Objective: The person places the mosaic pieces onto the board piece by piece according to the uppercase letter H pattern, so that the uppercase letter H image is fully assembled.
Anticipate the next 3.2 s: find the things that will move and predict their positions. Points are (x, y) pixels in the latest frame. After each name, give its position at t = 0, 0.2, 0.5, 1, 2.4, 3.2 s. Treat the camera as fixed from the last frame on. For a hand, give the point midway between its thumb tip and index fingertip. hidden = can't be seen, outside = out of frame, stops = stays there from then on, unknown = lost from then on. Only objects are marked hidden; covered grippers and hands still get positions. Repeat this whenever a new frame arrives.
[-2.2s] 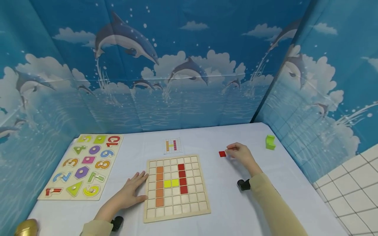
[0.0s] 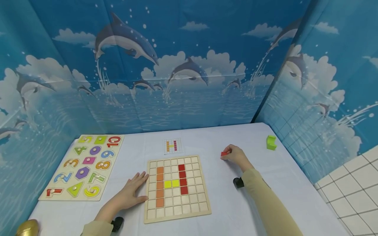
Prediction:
red square mosaic tile: (224, 153) (226, 153) (225, 152) (210, 167) (186, 199) (185, 199)
right hand: (229, 155) (230, 155) (230, 153) (215, 167) (192, 198) (192, 198)

